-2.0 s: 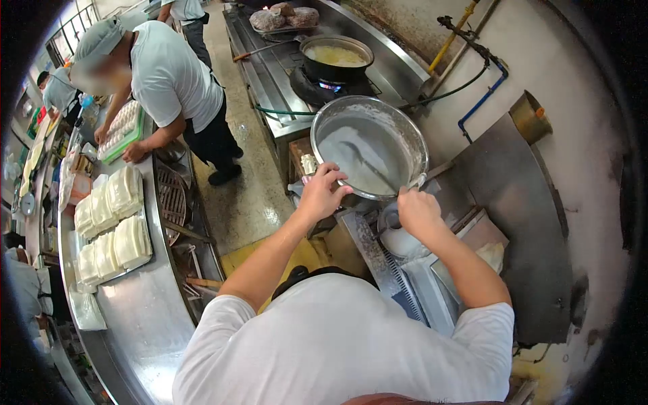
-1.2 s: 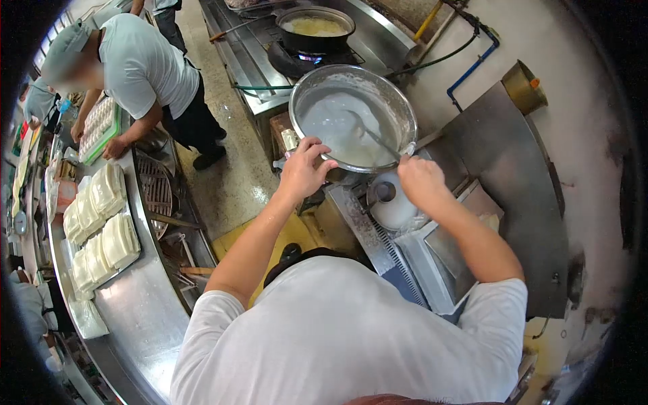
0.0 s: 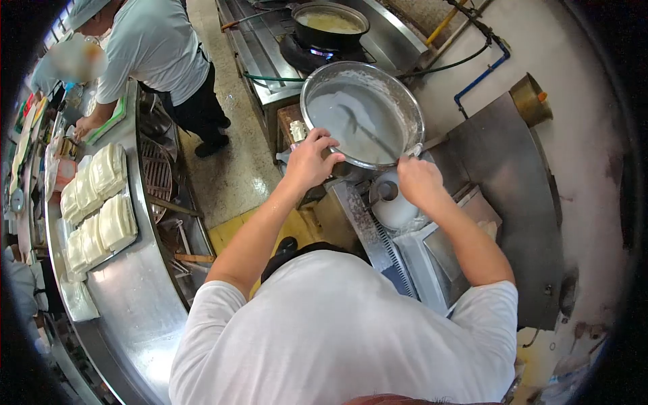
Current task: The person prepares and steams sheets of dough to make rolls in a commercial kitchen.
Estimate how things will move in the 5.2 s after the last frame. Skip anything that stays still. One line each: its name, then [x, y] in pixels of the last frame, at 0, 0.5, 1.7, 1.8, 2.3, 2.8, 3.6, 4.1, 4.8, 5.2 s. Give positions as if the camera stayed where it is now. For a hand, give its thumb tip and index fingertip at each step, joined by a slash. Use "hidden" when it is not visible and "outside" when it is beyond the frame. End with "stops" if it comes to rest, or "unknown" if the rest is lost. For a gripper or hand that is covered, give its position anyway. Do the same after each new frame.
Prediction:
metal ladle with wooden handle: [372, 137] [368, 150] [383, 138] [385, 136] [390, 131] [387, 152] [400, 167] stops
square steel steamer lid: [461, 233] [461, 233] [461, 233] [461, 233] [461, 233] [461, 233] [461, 233] [461, 233] [463, 249] [463, 240]
left hand: [340, 157]/[334, 144] [343, 157]/[335, 144] [343, 157]/[337, 146] [343, 157]/[337, 146] [344, 156]/[338, 144] [344, 156]/[339, 144] [403, 265]/[405, 261] [420, 290]/[424, 286] [393, 287]/[396, 281] [354, 297]/[354, 290]
right hand: [406, 175]/[407, 174] [408, 178]/[411, 177] [418, 185]/[413, 188] [415, 195]/[412, 191] [402, 199]/[411, 186] [401, 170]/[407, 164] [471, 331]/[471, 331] [505, 338]/[505, 336] [488, 240]/[484, 245] [489, 242]/[490, 242]

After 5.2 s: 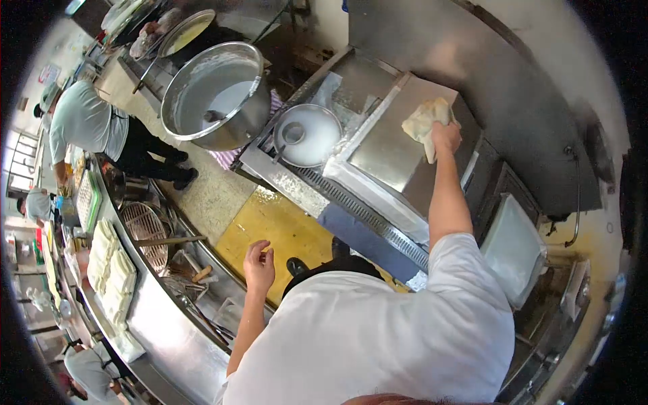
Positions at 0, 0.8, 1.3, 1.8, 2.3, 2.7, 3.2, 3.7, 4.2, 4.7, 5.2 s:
square steel steamer lid: [410, 137] [405, 120] [120, 228] [131, 320] [162, 326] stops
folded cream towel: [427, 124] [475, 80] [98, 250] [127, 327] [152, 335] [147, 330] stops
left hand: [270, 250]/[269, 244] [231, 261]/[229, 255] [175, 315]/[170, 312] [193, 372]/[188, 371] [210, 387]/[208, 388] [201, 377]/[200, 377] [184, 351]/[182, 349] [195, 326]/[193, 320] [264, 315]/[263, 307] [380, 291]/[387, 272] [386, 287]/[393, 270]
right hand: [439, 123]/[445, 123] [493, 76]/[515, 79] [100, 271]/[103, 257] [125, 326]/[120, 317] [147, 334]/[144, 327] [143, 330]/[141, 324] [142, 312]/[143, 308] [215, 291]/[218, 287] [304, 297]/[308, 292] [385, 290]/[395, 272] [471, 330]/[486, 321]

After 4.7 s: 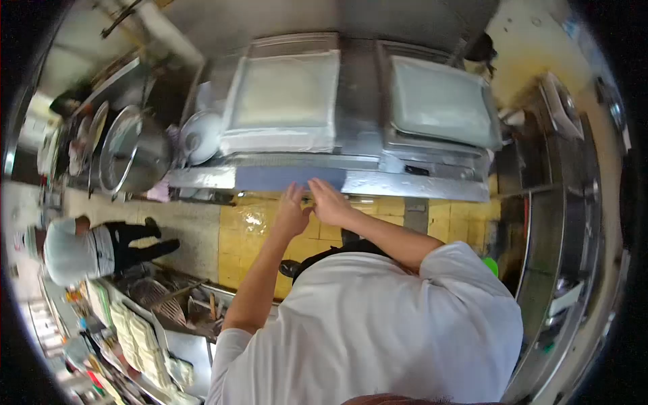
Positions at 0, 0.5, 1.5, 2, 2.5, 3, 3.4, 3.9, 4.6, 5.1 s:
white steaming cloth: [283, 99] [283, 99] [283, 99] [283, 99] [291, 105] [288, 100] [263, 85] [211, 162] outside outside
thin steamed dough sheet: [283, 93] [283, 93] [283, 93] [283, 93] [288, 100] [285, 95] [258, 80] [204, 165] outside outside
left hand: [309, 208]/[302, 187] [324, 205]/[322, 188] [274, 185]/[270, 181] [228, 96]/[229, 96] [237, 58]/[236, 59] [233, 58]/[233, 56] [185, 80]/[183, 80] [129, 242]/[129, 244] outside outside
right hand: [312, 205]/[309, 182] [465, 201]/[472, 182] [442, 59]/[441, 59] [386, 47]/[386, 48] [343, 52]/[347, 52] [341, 49]/[344, 50] [332, 29]/[334, 27] [224, 58]/[223, 54] [113, 398]/[110, 398] outside

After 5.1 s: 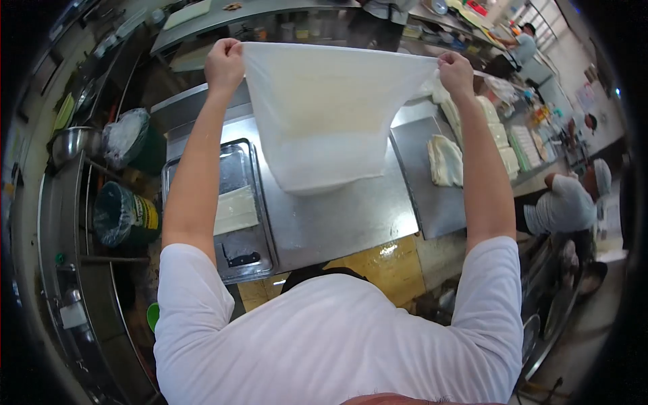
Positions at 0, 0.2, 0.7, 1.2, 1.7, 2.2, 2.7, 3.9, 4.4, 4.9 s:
white steaming cloth: [329, 111] [323, 79] [338, 154] [333, 166] [327, 162] [327, 162] [329, 160] [326, 176] [316, 176] [331, 177]
thin steamed dough sheet: [329, 106] [323, 72] [347, 160] [342, 164] [329, 145] stops
left hand: [239, 44]/[237, 45] [233, 26]/[230, 29] [272, 204]/[269, 194] [322, 192]/[316, 181] [306, 128]/[294, 119] [274, 141]/[267, 130] [263, 128]/[262, 124] [282, 186]/[282, 171] [281, 181]/[280, 174] [281, 177]/[280, 175]
right hand: [439, 59]/[440, 58] [437, 39]/[439, 40] [422, 185]/[420, 183] [390, 187]/[390, 178] [327, 120]/[335, 115] [371, 120]/[376, 111] [367, 109]/[366, 108] [326, 130]/[328, 109] [283, 134]/[292, 111] [371, 153]/[369, 151]

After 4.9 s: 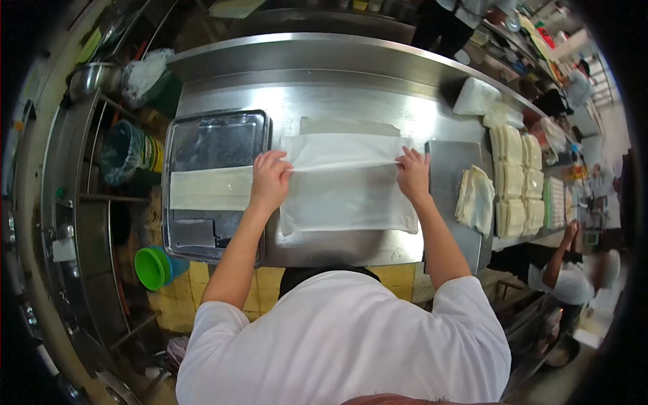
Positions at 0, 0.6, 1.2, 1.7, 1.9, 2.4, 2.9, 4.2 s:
white steaming cloth: [347, 182] [362, 228] [360, 250] [360, 250] [360, 250] [360, 250] [360, 250] hidden
left hand: [289, 171]/[288, 169] [323, 263]/[323, 248] [362, 306]/[371, 301] [326, 362]/[333, 362] [307, 374]/[314, 375] [257, 401]/[262, 402] outside outside
right hand: [400, 166]/[398, 162] [404, 268]/[409, 255] [384, 337]/[394, 334] unknown

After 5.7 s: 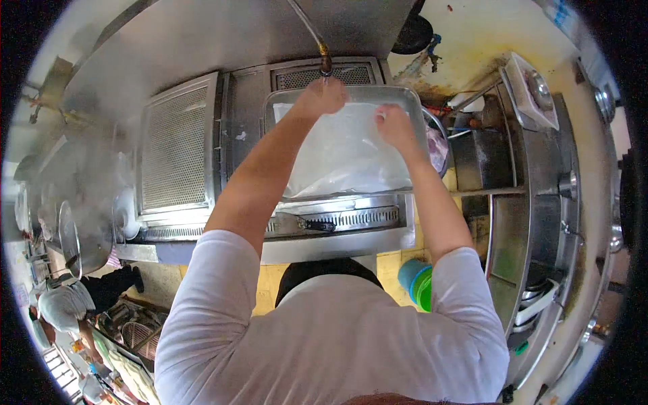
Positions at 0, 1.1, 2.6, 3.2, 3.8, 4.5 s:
white steaming cloth: [344, 150] [353, 156] [64, 297] [65, 295] [167, 213] [168, 178]
left hand: [345, 97]/[338, 99] [263, 126]/[261, 124] [21, 256]/[23, 252] [32, 253]/[33, 246] [127, 190]/[128, 189] [134, 135]/[134, 136]
right hand: [378, 116]/[379, 112] [446, 122]/[446, 122] [35, 210]/[39, 190] [63, 252]/[66, 237] [209, 175]/[215, 172] [214, 115]/[222, 114]

